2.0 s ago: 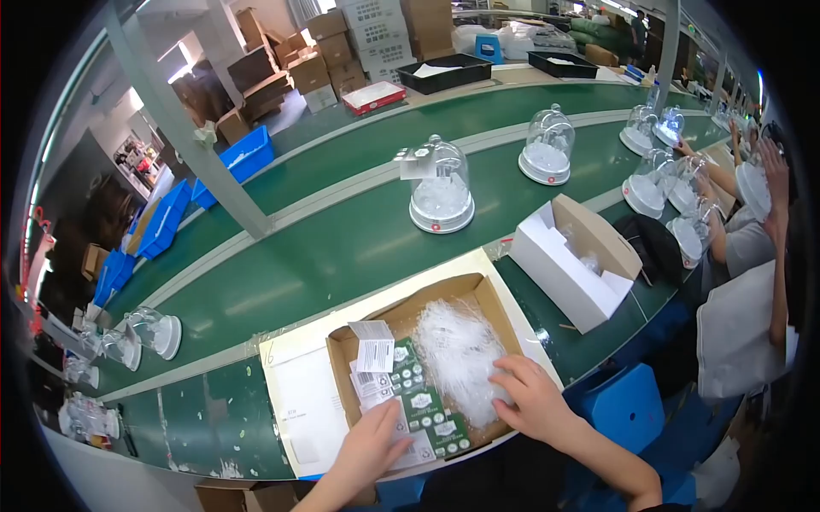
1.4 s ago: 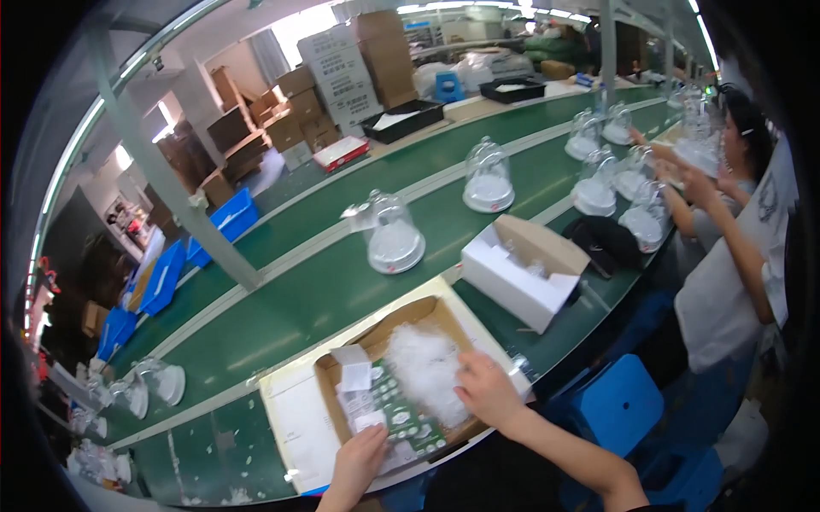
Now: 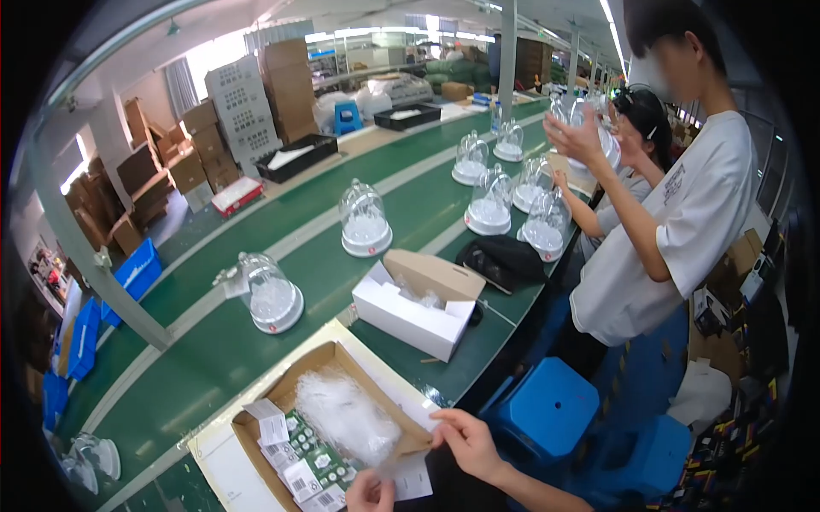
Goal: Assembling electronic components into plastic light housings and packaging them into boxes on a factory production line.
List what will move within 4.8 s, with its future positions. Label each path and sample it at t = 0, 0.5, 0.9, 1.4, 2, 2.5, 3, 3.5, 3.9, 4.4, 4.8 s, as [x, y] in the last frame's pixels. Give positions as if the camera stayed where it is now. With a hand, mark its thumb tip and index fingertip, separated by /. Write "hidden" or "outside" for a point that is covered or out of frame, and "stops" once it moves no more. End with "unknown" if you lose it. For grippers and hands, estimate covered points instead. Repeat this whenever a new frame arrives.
green and white folded hang tag: [406, 479] [417, 446] [421, 469] [423, 465] [439, 466] [433, 447] [436, 450] [440, 453] hidden hidden hidden
thin clear plastic tag loop: [432, 425] [466, 431] [464, 435] [460, 440] [456, 446] hidden hidden hidden hidden hidden hidden
left hand: [388, 479]/[385, 482] [406, 455]/[396, 443] [409, 460]/[412, 451] [408, 464]/[403, 450] [424, 472]/[422, 458] [420, 461]/[417, 446] [415, 456]/[413, 442] [416, 448]/[424, 437] [422, 455]/[421, 449] [408, 458]/[410, 454] [401, 447]/[406, 446]
right hand: [442, 427]/[432, 418] [489, 422]/[483, 428] [449, 475]/[447, 473] [449, 459]/[444, 454] [460, 447]/[460, 444] [452, 437]/[453, 434] [437, 435]/[438, 433] [445, 424]/[442, 419] [426, 452]/[427, 449] [423, 473]/[428, 469] [426, 459]/[427, 454]

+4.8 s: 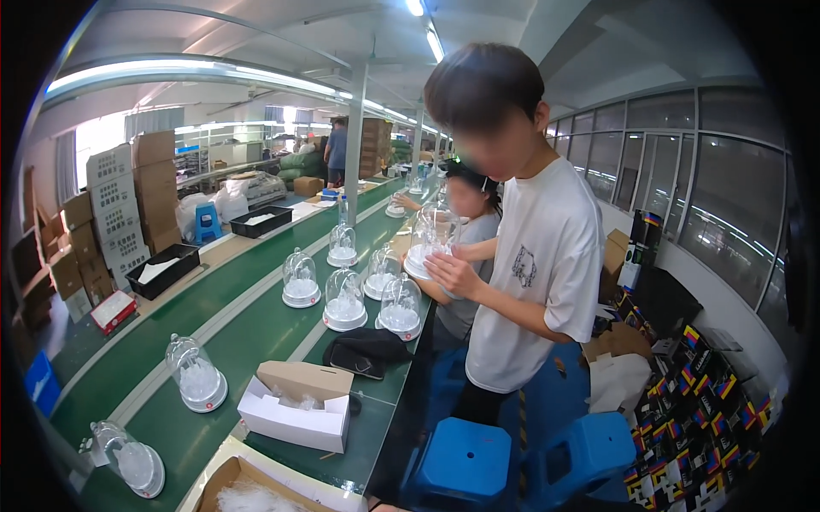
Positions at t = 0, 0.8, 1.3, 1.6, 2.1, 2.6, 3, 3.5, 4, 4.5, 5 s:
green and white folded hang tag: hidden hidden hidden hidden hidden outside outside outside [347, 505] hidden hidden
thin clear plastic tag loop: hidden hidden hidden hidden hidden outside outside [367, 490] [366, 483] hidden hidden
right hand: outside outside outside outside outside outside outside [383, 485]/[380, 490] [380, 477]/[377, 484] outside outside

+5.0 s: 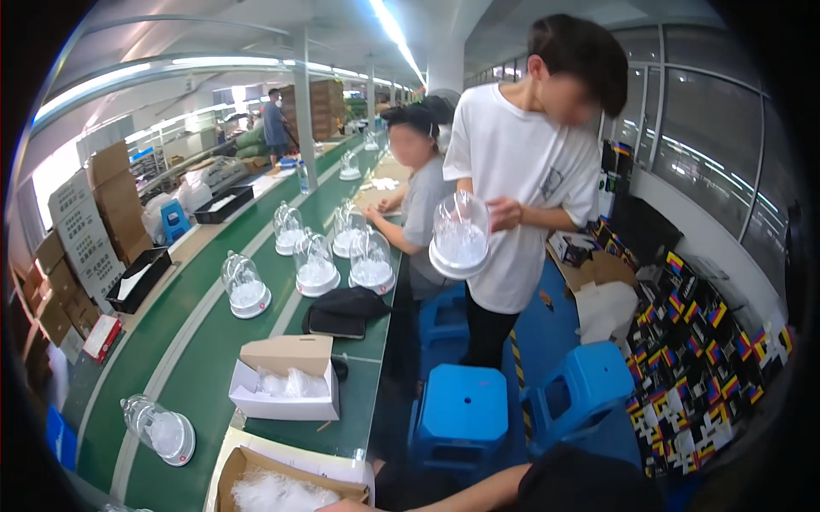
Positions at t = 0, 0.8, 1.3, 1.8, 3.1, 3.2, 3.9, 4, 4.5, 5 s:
green and white folded hang tag: hidden outside outside [116, 455] [114, 467] [113, 468] hidden hidden hidden [113, 503]
thin clear plastic tag loop: hidden outside [190, 502] [124, 423] [126, 442] [123, 443] hidden hidden hidden hidden
left hand: outside outside outside/[182, 507] [124, 434]/[121, 431] [128, 447]/[125, 443] [129, 451]/[122, 443] [122, 458]/[118, 451] [123, 460]/[118, 449] [119, 460]/[116, 456] outside
right hand: outside outside [201, 496]/[203, 495] [128, 420]/[133, 418] [130, 438]/[137, 438] [132, 444]/[137, 443] [122, 449]/[129, 452] [122, 450]/[128, 453] [125, 454]/[129, 454] [306, 508]/[293, 500]

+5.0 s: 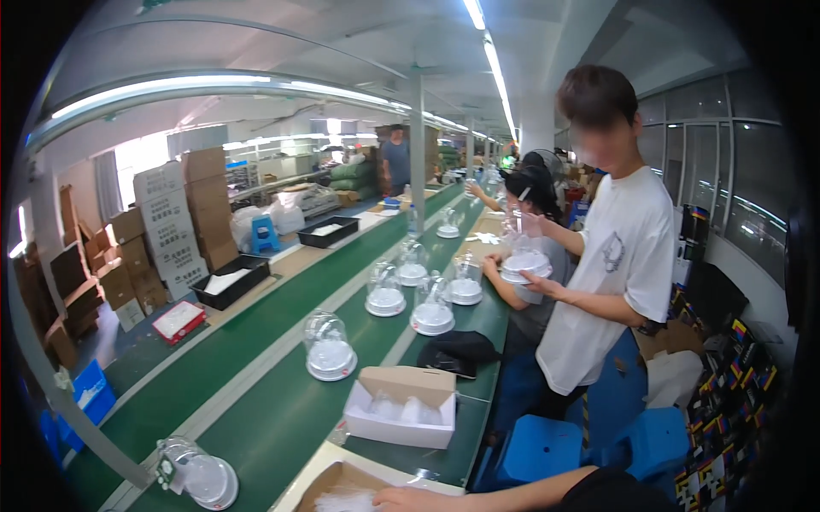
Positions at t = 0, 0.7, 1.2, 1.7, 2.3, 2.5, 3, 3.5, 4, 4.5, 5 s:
right hand: outside outside outside outside outside outside [418, 511]/[411, 510] [446, 511]/[443, 511] outside outside outside

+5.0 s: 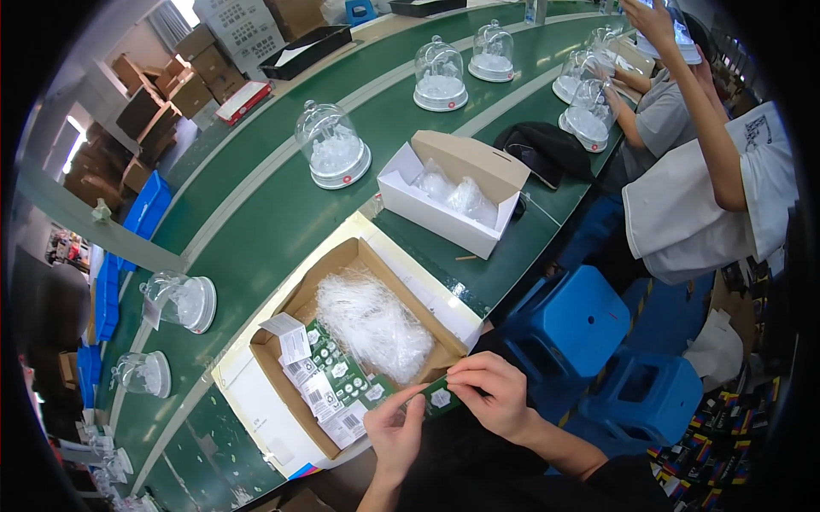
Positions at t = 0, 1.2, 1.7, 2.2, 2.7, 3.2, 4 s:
green and white folded hang tag: [436, 397] hidden hidden [416, 421] [430, 428] [430, 382] [412, 378]
thin clear plastic tag loop: [446, 378] hidden hidden hidden [423, 417] [435, 410] [423, 390]
left hand: [423, 396]/[423, 384] [422, 377]/[430, 364] [423, 392]/[428, 381] [403, 389]/[415, 400] [420, 397]/[429, 397] [408, 391]/[416, 391] [393, 385]/[404, 386]
right hand: [453, 384]/[456, 377] [442, 373]/[442, 367] [437, 401]/[436, 396] [428, 434]/[429, 430] [427, 435]/[429, 428] [445, 414]/[438, 408] [429, 392]/[427, 378]

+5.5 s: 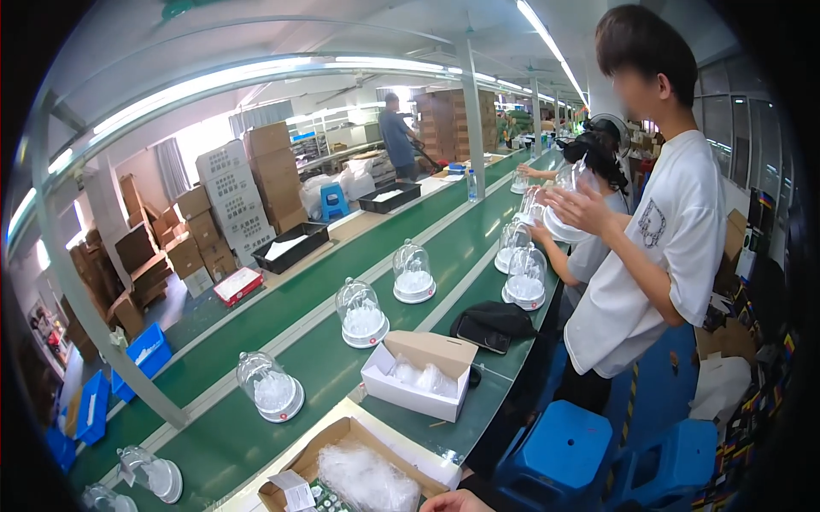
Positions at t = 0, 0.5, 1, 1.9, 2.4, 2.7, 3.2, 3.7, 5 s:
green and white folded hang tag: hidden outside outside outside outside outside outside [278, 487] [221, 411]
thin clear plastic tag loop: hidden outside outside outside outside outside hidden hidden [220, 388]
left hand: outside outside outside outside outside outside outside [273, 485]/[264, 469] [211, 392]/[209, 390]
right hand: outside outside outside outside outside outside outside [264, 459]/[266, 460] [231, 384]/[234, 386]

